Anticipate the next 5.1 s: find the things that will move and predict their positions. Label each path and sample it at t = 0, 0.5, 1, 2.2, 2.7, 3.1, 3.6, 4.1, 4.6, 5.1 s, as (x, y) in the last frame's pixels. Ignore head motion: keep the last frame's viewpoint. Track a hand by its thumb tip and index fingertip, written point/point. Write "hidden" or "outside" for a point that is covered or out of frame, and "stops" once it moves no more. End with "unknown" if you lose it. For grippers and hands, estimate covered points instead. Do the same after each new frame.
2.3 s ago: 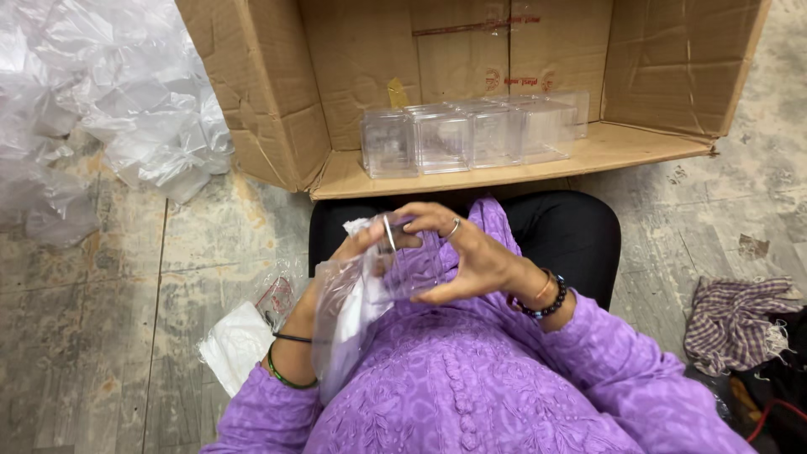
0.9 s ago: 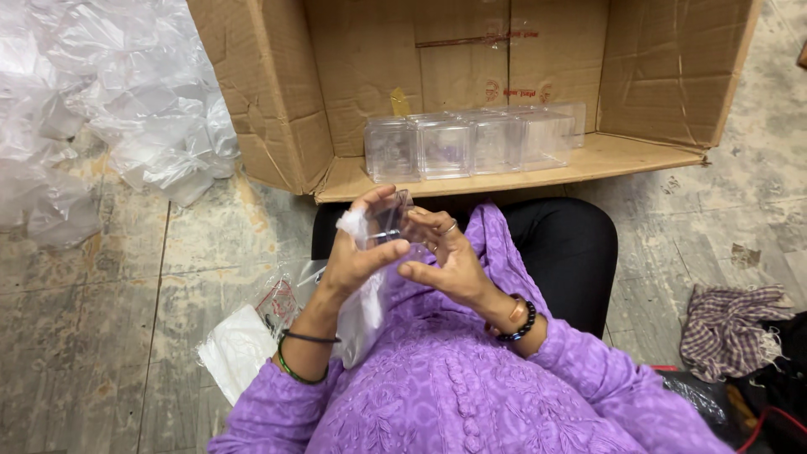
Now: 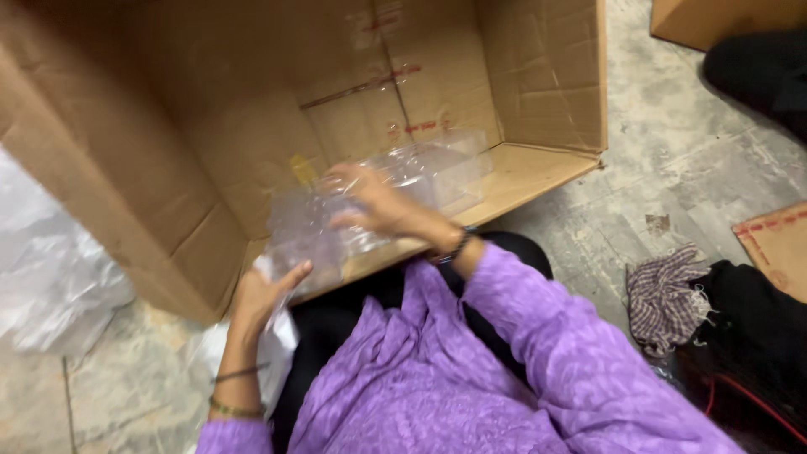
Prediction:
bunch of thin plastic bags: (246, 340) (253, 375) (266, 365) (270, 377) (273, 379) (269, 366) (271, 346) (302, 354) (324, 371) (323, 366)
clear plastic box: (306, 259) (303, 292) (305, 277) (303, 313) (310, 283) (310, 268) (311, 259) stops
clear plastic box: (464, 154) (463, 164) (456, 154) (456, 163) (543, 140) (433, 232) (484, 190) (471, 196) stops
left hand: (309, 267)/(291, 267) (304, 310)/(275, 333) (310, 292)/(265, 264) (308, 338)/(266, 310) (317, 312)/(286, 284) (319, 287)/(300, 279) (320, 274)/(302, 267) (248, 282)/(265, 267) (297, 308)/(296, 299) (309, 293)/(312, 307)
right hand: (347, 222)/(339, 185) (485, 184)/(467, 157) (434, 240)/(454, 220) (467, 188)/(445, 169) (536, 168)/(567, 95) (443, 249)/(444, 211) (512, 191)/(519, 170) (357, 324)/(346, 255) (342, 285)/(331, 282) (338, 286)/(335, 294)

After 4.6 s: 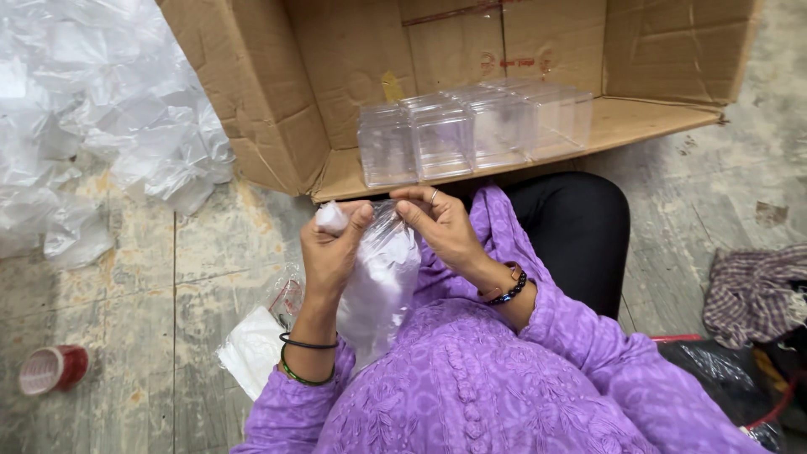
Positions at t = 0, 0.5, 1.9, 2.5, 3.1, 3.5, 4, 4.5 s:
bunch of thin plastic bags: (376, 277) (377, 272) (341, 330) (323, 355) (263, 308) (312, 264) (362, 249) (381, 272)
clear plastic box: (388, 156) (388, 156) (344, 265) (304, 244) (161, 245) (138, 233) stops
left hand: (364, 214)/(364, 208) (377, 202)/(376, 218) (341, 267)/(324, 256) (310, 296)/(327, 279) (213, 241)/(211, 254) (275, 243)/(281, 215) (358, 218)/(345, 218) (370, 224)/(376, 237)
right hand: (407, 204)/(398, 200) (404, 202)/(400, 209) (381, 245)/(385, 241) (332, 255)/(331, 235) (392, 253)/(387, 221) (323, 247)/(318, 232) (388, 210)/(383, 211) (408, 212)/(407, 217)

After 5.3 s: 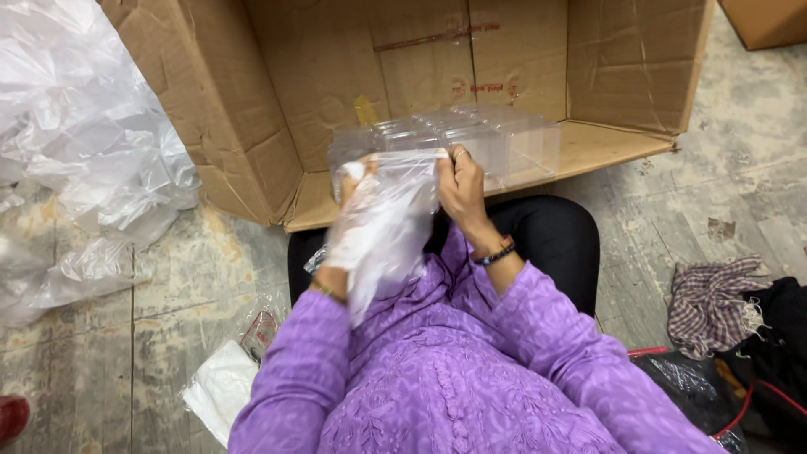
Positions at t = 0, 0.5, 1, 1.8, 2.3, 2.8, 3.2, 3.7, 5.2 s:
bunch of thin plastic bags: (376, 240) (351, 333) (281, 362) (292, 305) (344, 304) (374, 300) (431, 221) (342, 307) (311, 272)
clear plastic box: (410, 174) (319, 282) (219, 279) (109, 304) stops
clear plastic box: (477, 154) (477, 154) (477, 154) (477, 154) (477, 154) (477, 154) (460, 161) (345, 249) (146, 251)
left hand: (376, 161)/(379, 157) (302, 275)/(312, 276) (242, 297)/(243, 277) (273, 259)/(266, 236) (339, 239)/(343, 256) (381, 247)/(384, 245) (431, 144)/(425, 134) (300, 239)/(307, 238) (296, 237)/(290, 217)
right hand: (441, 157)/(447, 166) (363, 251)/(365, 250) (336, 262)/(331, 243) (302, 259)/(298, 258) (364, 232)/(367, 241) (457, 233)/(453, 228) (487, 142)/(487, 135) (385, 227)/(382, 220) (326, 238)/(328, 236)

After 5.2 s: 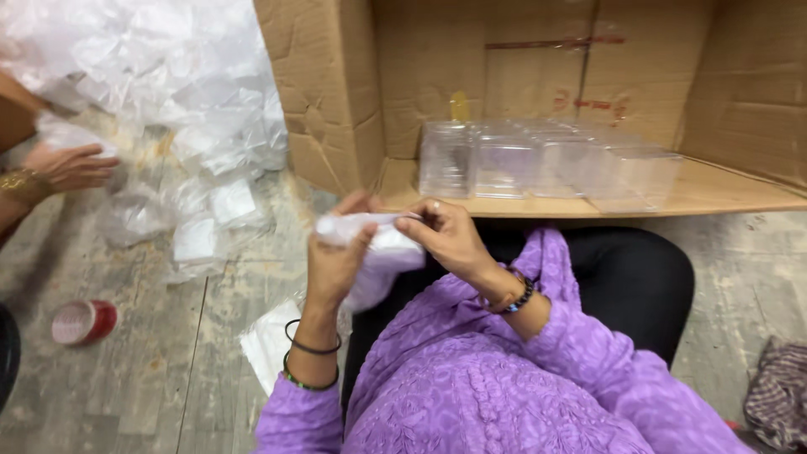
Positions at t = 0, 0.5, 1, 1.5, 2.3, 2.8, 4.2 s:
bunch of thin plastic bags: (376, 255) (431, 264) (445, 296) (545, 223) (384, 341) (345, 314) (389, 298)
clear plastic box: (639, 179) (639, 179) (639, 179) (594, 177) (384, 284) (283, 249) (207, 206)
left hand: (371, 218)/(368, 198) (435, 222)/(428, 224) (456, 249)/(459, 265) (560, 143)/(560, 137) (365, 284)/(378, 282) (287, 243)/(311, 243) (409, 219)/(402, 244)
right hand: (396, 225)/(396, 223) (465, 225)/(458, 228) (505, 228)/(503, 235) (636, 159)/(638, 170) (407, 250)/(417, 262) (393, 266)/(398, 258) (446, 214)/(440, 221)

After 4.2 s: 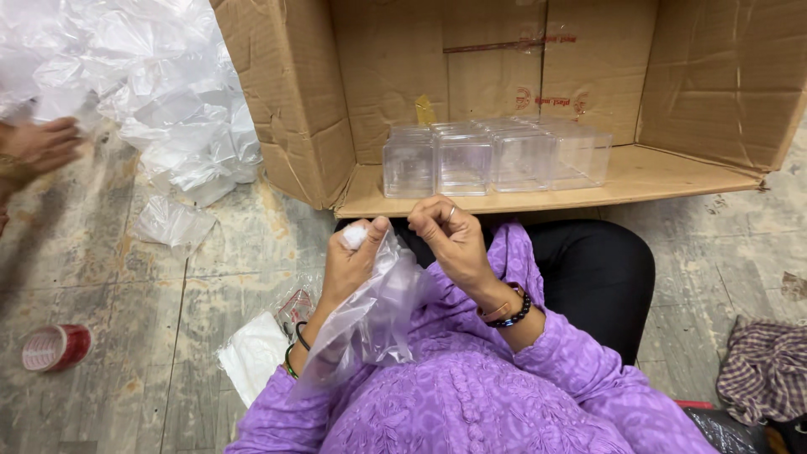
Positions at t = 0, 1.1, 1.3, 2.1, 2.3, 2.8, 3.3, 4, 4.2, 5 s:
bunch of thin plastic bags: (366, 303) (332, 253) (393, 300) (373, 225) (387, 219) (340, 338) (311, 359) (337, 291) (352, 269) (314, 262)
large cardboard carton: (494, 91) (494, 91) (494, 91) (494, 91) (494, 91) (494, 91) (494, 91) (497, 93) (496, 86) (500, 74)
clear plastic box: (410, 169) (410, 169) (410, 169) (403, 164) (400, 164) (341, 273) (326, 263) (256, 267) stops
left hand: (382, 223)/(377, 248) (348, 176)/(349, 167) (445, 258)/(449, 248) (370, 138)/(373, 129) (388, 143)/(391, 134) (316, 276)/(331, 266) (303, 283)/(321, 276) (347, 224)/(323, 232) (343, 194)/(339, 209) (340, 210)/(337, 223)
right hand: (415, 216)/(411, 223) (432, 271)/(432, 267) (443, 228)/(443, 225) (431, 154)/(435, 155) (435, 143)/(434, 141) (380, 248)/(383, 252) (400, 242)/(400, 231) (453, 225)/(445, 215) (443, 220)/(435, 211) (432, 221)/(422, 212)

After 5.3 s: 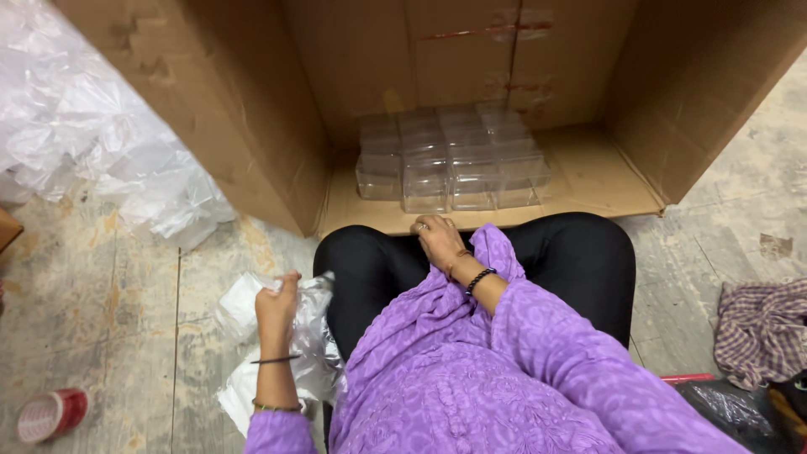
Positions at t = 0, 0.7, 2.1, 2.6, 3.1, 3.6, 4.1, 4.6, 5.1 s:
bunch of thin plastic bags: (313, 334) (385, 308) (403, 259) (353, 380) (334, 382) (290, 309) (306, 305) (322, 281) (375, 292)
clear plastic box: (245, 304) (245, 304) (245, 304) (245, 304) (245, 304) (138, 326) (85, 338) stops
clear plastic box: (425, 188) (425, 188) (422, 194) (352, 298) (301, 281) (182, 285) (108, 267) stops
left hand: (297, 269)/(301, 280) (391, 245)/(389, 234) (403, 178)/(405, 172) (320, 296)/(329, 295) (300, 289)/(321, 290) (230, 252)/(232, 266) (343, 221)/(329, 217) (377, 211)/(367, 211) (393, 231)/(392, 234)
right hand: (419, 236)/(411, 227) (419, 239)/(415, 235) (449, 184)/(452, 192) (378, 276)/(389, 284) (366, 272)/(368, 259) (425, 258)/(426, 237) (354, 261)/(353, 236) (387, 252)/(387, 230) (423, 228)/(419, 230)

